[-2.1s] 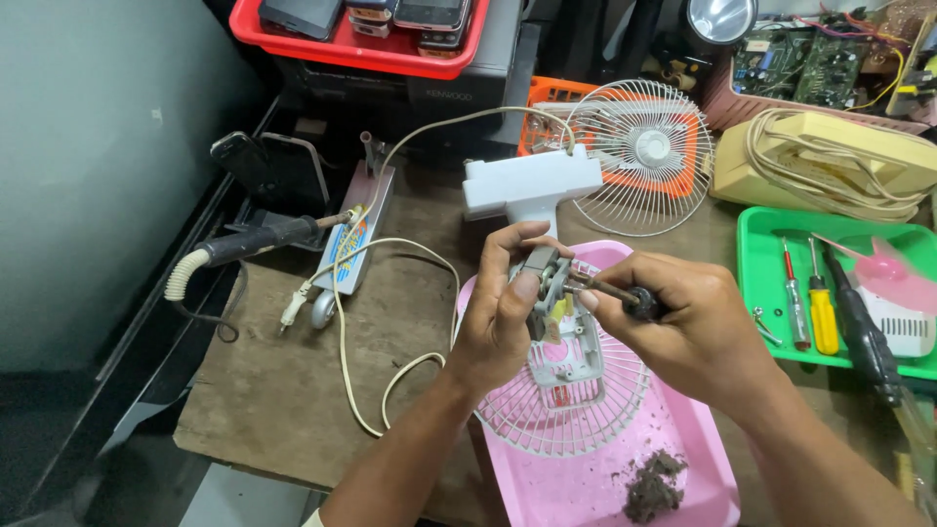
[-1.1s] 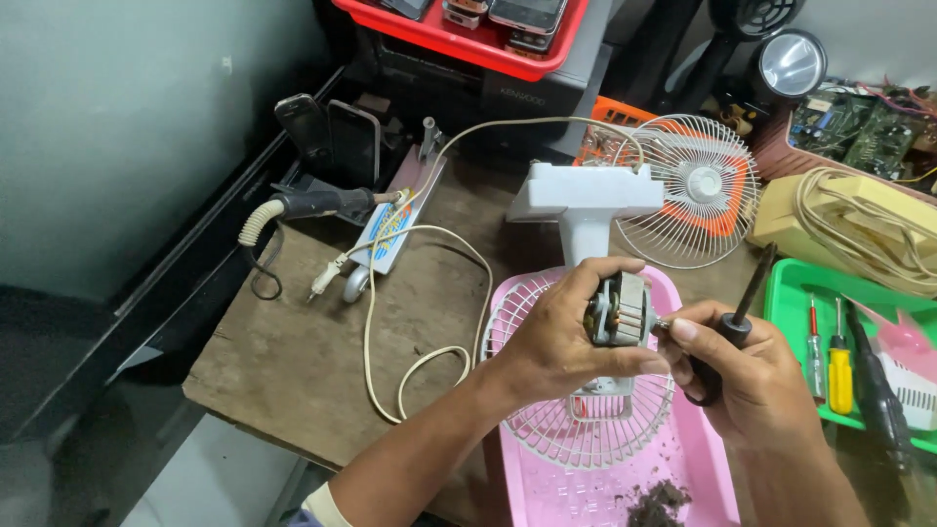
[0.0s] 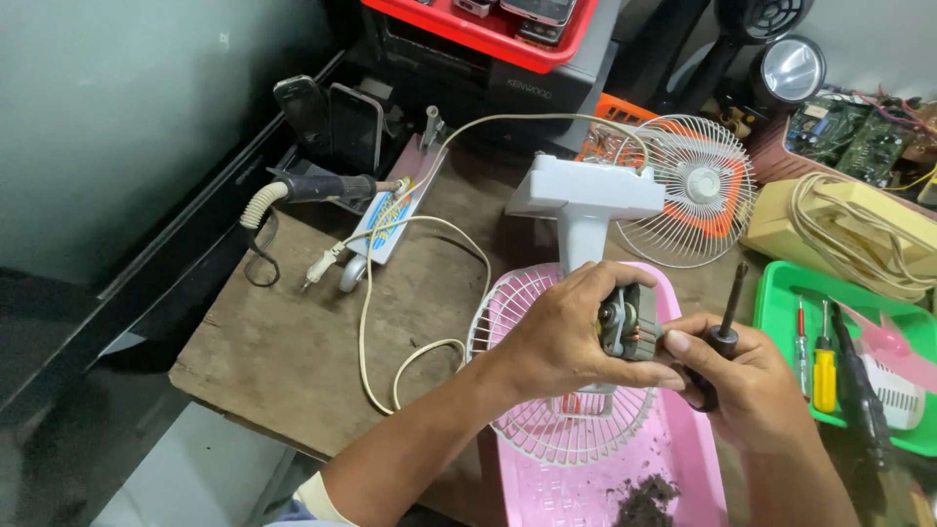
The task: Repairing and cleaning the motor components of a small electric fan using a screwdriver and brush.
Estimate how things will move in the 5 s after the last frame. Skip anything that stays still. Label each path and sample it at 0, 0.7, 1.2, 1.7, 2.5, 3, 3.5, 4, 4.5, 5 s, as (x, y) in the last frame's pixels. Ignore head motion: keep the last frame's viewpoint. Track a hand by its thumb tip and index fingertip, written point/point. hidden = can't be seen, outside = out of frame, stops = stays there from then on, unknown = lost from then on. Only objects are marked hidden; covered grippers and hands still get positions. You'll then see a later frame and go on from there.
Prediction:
metal fan motor: (628, 324) (636, 324) (645, 321) (646, 324) (647, 326) (643, 324) (640, 321) (637, 323) (628, 323) (614, 321)
black-handled screwdriver: (723, 337) (716, 340) (723, 340) (723, 341) (729, 342) (728, 340) (733, 340) (734, 343) (723, 342) (695, 333)
left hand: (670, 384)/(655, 285) (681, 392)/(675, 292) (646, 314)/(652, 255) (635, 317)/(650, 301) (622, 316)/(631, 310) (612, 304)/(622, 301) (585, 461)/(592, 453) (573, 516)/outside outside (871, 379)/(856, 381)
right hand: (676, 338)/(664, 345) (670, 342)/(661, 352) (678, 340)/(669, 339) (680, 342)/(671, 345) (685, 342)/(676, 345) (686, 342)/(677, 345) (690, 340)/(685, 344) (687, 342)/(680, 346) (677, 338)/(668, 344) (655, 342)/(637, 341)

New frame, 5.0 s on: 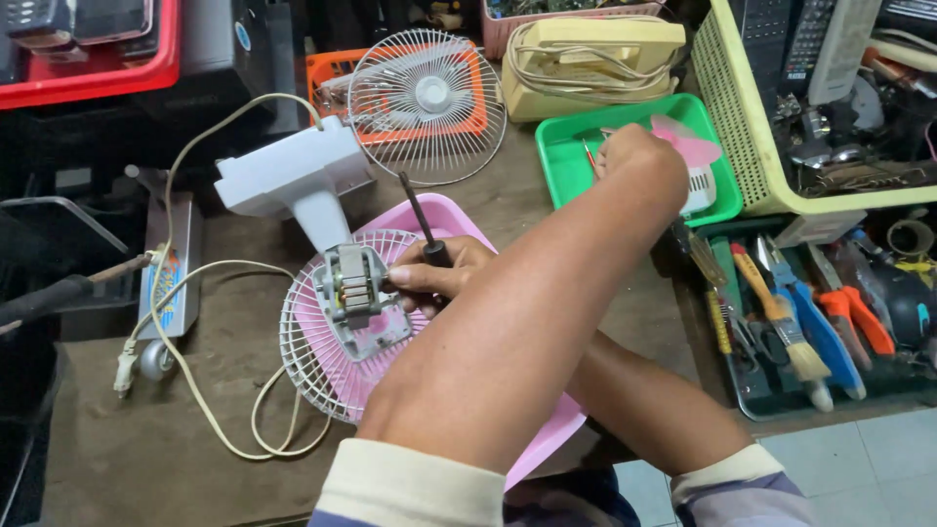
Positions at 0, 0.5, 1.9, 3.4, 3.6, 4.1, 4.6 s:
metal fan motor: (351, 284) (346, 280) (358, 290) (338, 297) (337, 299) (346, 296) (332, 296)
black-handled screwdriver: (435, 250) (424, 249) (441, 252) (429, 278) (425, 279) (432, 267) (422, 278)
left hand: (651, 188)/(647, 195) (594, 180)/(592, 190) (373, 354)/(322, 240) (365, 340)/(323, 248) (365, 343)/(322, 253) (362, 343)/(321, 256) (352, 325)/(323, 248)
right hand: (396, 281)/(393, 286) (425, 261)/(423, 268) (412, 277)/(412, 283) (388, 293)/(382, 300) (386, 296)/(385, 305) (396, 289)/(408, 306) (385, 297)/(383, 306)

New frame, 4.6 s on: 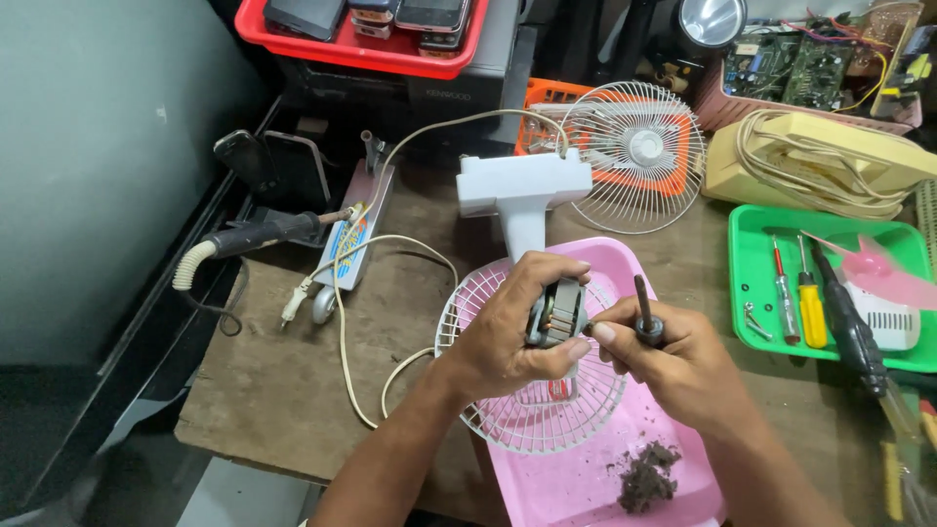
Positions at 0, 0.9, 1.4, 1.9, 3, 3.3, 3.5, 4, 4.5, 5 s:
metal fan motor: (559, 312) (558, 322) (556, 327) (557, 329) (555, 332) (557, 329) (557, 325) (553, 321) stops
black-handled screwdriver: (649, 325) (658, 322) (686, 386) (669, 386) (663, 387) (666, 383) (669, 381) (668, 378) (674, 333) (664, 333)
left hand: (589, 349)/(583, 267) (589, 390)/(583, 279) (590, 385)/(575, 286) (590, 388)/(575, 289) (589, 393)/(577, 292) (591, 391)/(578, 292) (593, 387)/(577, 288) (592, 382)/(576, 281) (583, 386)/(573, 284) (582, 386)/(574, 286)
right hand: (602, 329)/(592, 336) (639, 342)/(633, 316) (704, 419)/(678, 369) (687, 416)/(654, 371) (680, 403)/(641, 375) (683, 408)/(648, 370) (681, 410)/(655, 369) (678, 402)/(663, 358) (687, 363)/(667, 314) (675, 359)/(653, 316)

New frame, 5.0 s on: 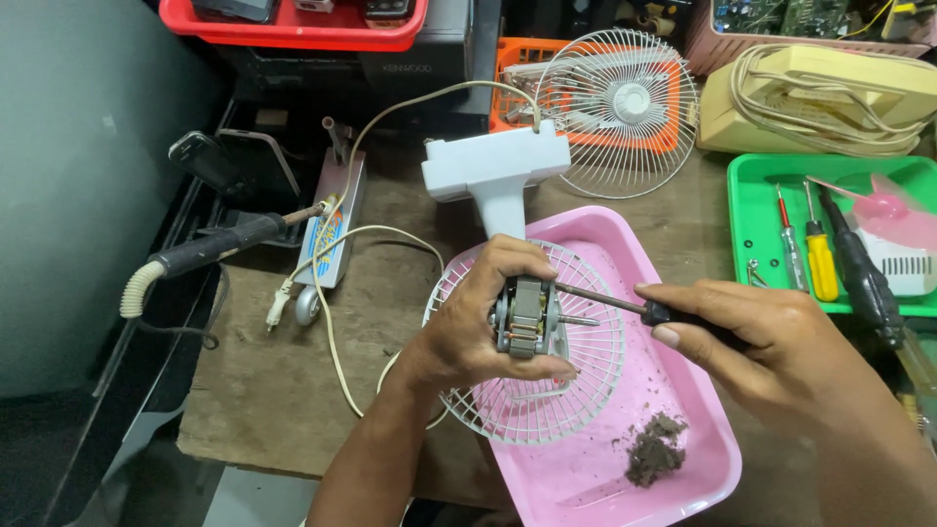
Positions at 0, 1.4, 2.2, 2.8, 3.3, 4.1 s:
right hand: (666, 339)/(641, 294) (667, 335)/(637, 295) (652, 344)/(642, 290) (639, 334)/(645, 300) (636, 330)/(646, 293) (590, 334)/(577, 326)

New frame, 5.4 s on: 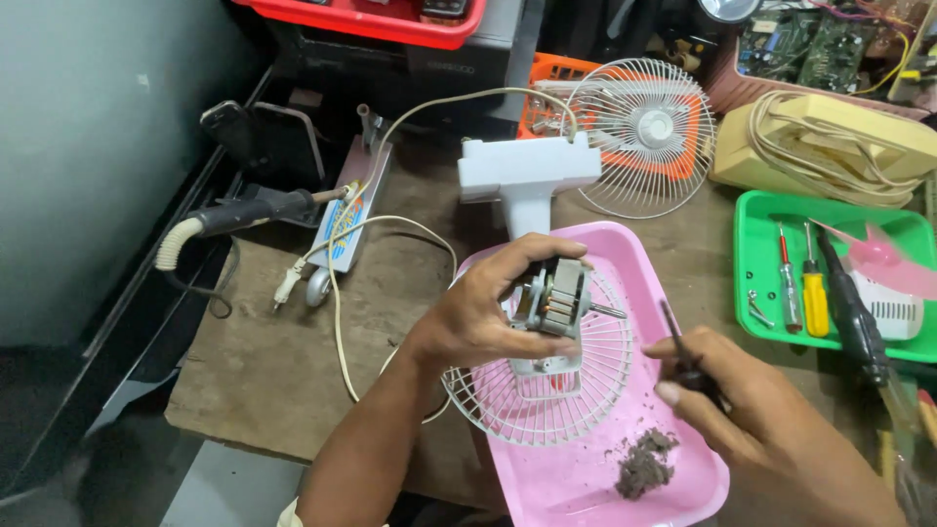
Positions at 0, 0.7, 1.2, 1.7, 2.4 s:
black-handled screwdriver: (688, 366) (654, 384) (654, 386) (667, 372) (667, 377)
right hand: (668, 389)/(654, 358) (647, 415)/(644, 371) (654, 414)/(634, 382) (661, 397)/(660, 375) (648, 395)/(670, 358)

